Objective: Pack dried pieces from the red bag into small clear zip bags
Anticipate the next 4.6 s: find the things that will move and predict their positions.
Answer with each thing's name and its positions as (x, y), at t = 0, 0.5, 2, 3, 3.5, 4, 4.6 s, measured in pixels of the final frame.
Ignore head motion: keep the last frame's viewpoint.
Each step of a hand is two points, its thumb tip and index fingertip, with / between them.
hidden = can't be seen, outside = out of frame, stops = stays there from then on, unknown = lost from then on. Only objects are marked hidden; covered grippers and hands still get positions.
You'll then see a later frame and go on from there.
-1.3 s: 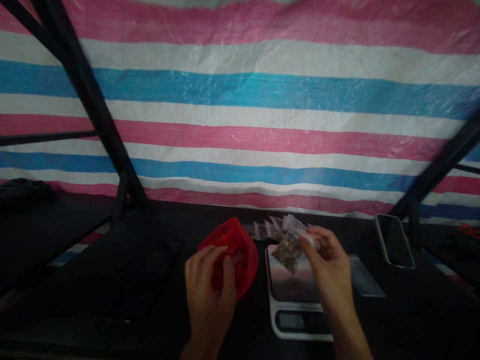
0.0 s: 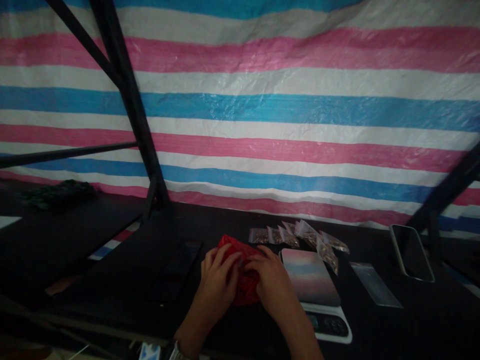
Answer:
left hand: (233, 265)/(242, 256) (234, 260)/(235, 251) (244, 269)/(254, 271) (218, 262)/(220, 256) (223, 282)/(235, 281) (181, 259)/(186, 245) (181, 256)/(187, 246)
right hand: (265, 281)/(239, 272) (266, 266)/(246, 258) (354, 251)/(345, 246) (356, 245)/(346, 242) (369, 255)/(364, 249) (360, 255)/(357, 250) (373, 260)/(369, 255)

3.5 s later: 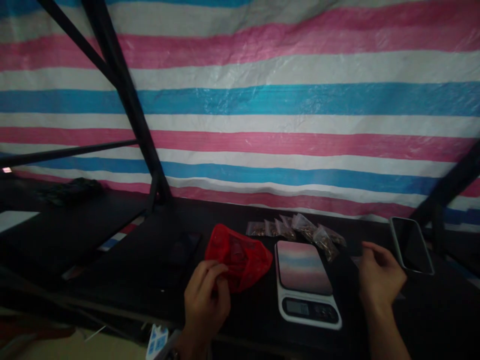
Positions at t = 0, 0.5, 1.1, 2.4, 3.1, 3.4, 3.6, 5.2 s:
red plastic bag: (237, 259) (237, 259) (237, 259) (245, 258) (234, 265) (242, 268) (240, 268) (221, 284)
small clear plastic cup: (237, 252) (237, 252) (237, 252) (237, 252) (240, 252) (236, 238) (233, 224) (233, 234)
left hand: (217, 270)/(228, 269) (180, 249)/(185, 236) (180, 247)/(186, 238) (225, 258)/(228, 244) (208, 265)/(216, 238) (218, 273)/(229, 247) (218, 274)/(229, 252) (229, 263)/(226, 251)
right hand: (365, 247)/(360, 242) (356, 248)/(353, 243) (368, 252)/(365, 248) (284, 270)/(273, 253) (245, 258)/(234, 255) (235, 233)/(228, 228) (227, 225)/(229, 233) (262, 292)/(236, 269)

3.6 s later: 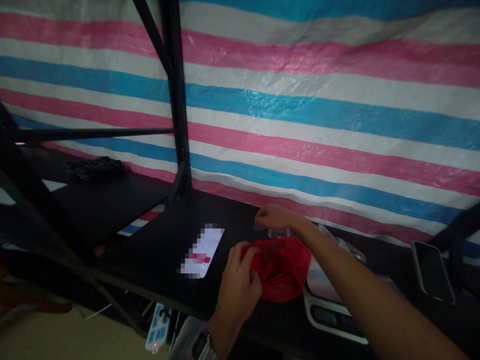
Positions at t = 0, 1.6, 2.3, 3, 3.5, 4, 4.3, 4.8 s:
red plastic bag: (279, 268) (274, 279) (285, 278) (285, 278) (285, 278) (285, 278) (285, 278) (271, 276)
small clear zip bag: (348, 257) (348, 257) (350, 255) (280, 254) (361, 253) (378, 279) stops
small clear plastic cup: (259, 224) (258, 234) stops
left hand: (247, 271)/(259, 251) (256, 262)/(251, 250) (270, 245)/(302, 281) (300, 262)/(287, 243) (277, 262)/(275, 242) (343, 348)/(342, 296) (264, 269)/(253, 241) (236, 266)/(253, 250)
right hand: (254, 224)/(256, 233) (291, 295)/(265, 269) (357, 243)/(350, 248) (292, 250)/(283, 241) (359, 241)/(352, 237) unknown

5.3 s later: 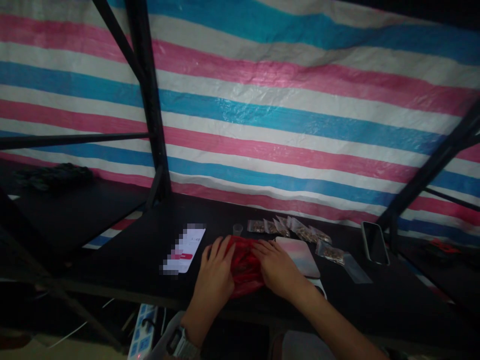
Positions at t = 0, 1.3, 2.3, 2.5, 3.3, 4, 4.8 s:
red plastic bag: (245, 265) (242, 255) (242, 255) (242, 255) (240, 250) (239, 253) (245, 253)
small clear zip bag: (331, 252) (273, 234) (248, 233) (248, 239) (243, 239) (248, 239) (279, 228)
left hand: (221, 267)/(236, 245) (274, 232)/(274, 233) (241, 236)/(244, 240) (240, 241)/(244, 248) (220, 247)/(228, 237) (220, 245)/(225, 239) (222, 245)/(225, 240)
right hand: (259, 263)/(246, 250) (270, 229)/(275, 237) (254, 232)/(252, 231) (249, 236)/(248, 233) (243, 244)/(243, 228) (256, 234)/(250, 229) (291, 226)/(291, 229)

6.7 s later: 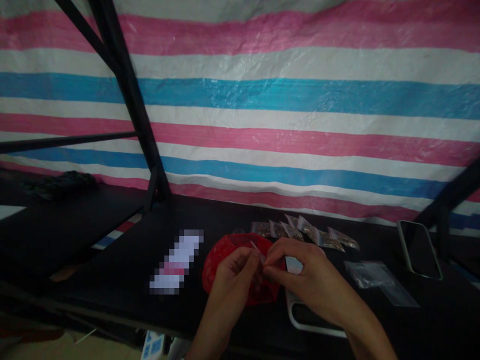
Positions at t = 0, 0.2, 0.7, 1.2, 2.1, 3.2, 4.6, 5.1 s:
red plastic bag: (239, 265) (239, 265) (239, 265) (239, 265) (249, 272) (234, 270) (241, 270) (241, 270)
small clear zip bag: (259, 268) (258, 273) (252, 267) (247, 263) (255, 244) (242, 251) (245, 251) (363, 262)
left hand: (265, 249)/(261, 267) (262, 253)/(259, 270) (254, 256)/(253, 274) (249, 257)/(248, 275) (231, 252)/(234, 249) (209, 248)/(217, 248) (228, 253)/(235, 253) (207, 247)/(210, 244)
right hand: (267, 267)/(266, 274) (264, 270)/(263, 277) (256, 254)/(259, 266) (244, 262)/(247, 273) (263, 235)/(265, 228) (252, 246)/(247, 235) (251, 248)/(249, 235) (367, 257)/(385, 248)

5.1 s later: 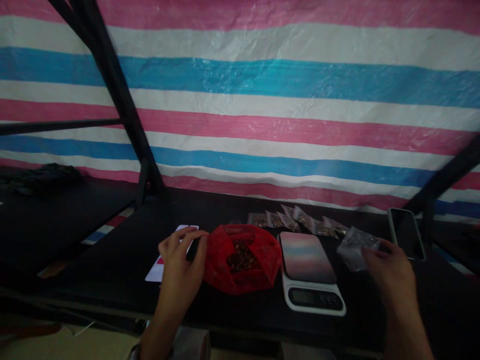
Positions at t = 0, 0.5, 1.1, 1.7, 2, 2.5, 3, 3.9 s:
small clear zip bag: (355, 248) (346, 253) (359, 259) stops
small clear zip bag: (336, 226) (336, 226) (286, 235) (253, 253) (252, 260) (255, 258) (256, 251) (252, 233)
left hand: (204, 238)/(207, 236) (196, 236)/(200, 232) (248, 236)/(254, 244) (259, 247)/(253, 261) (261, 249)/(251, 268) (259, 246)/(250, 268) (250, 253)/(246, 266) (207, 248)/(215, 239)
right hand: (359, 243)/(376, 235) (347, 240)/(341, 235) (300, 234)/(290, 237) (252, 256)/(250, 245) (250, 257)/(253, 241) (249, 259)/(256, 239) (262, 252)/(262, 242) (251, 237)/(254, 224)

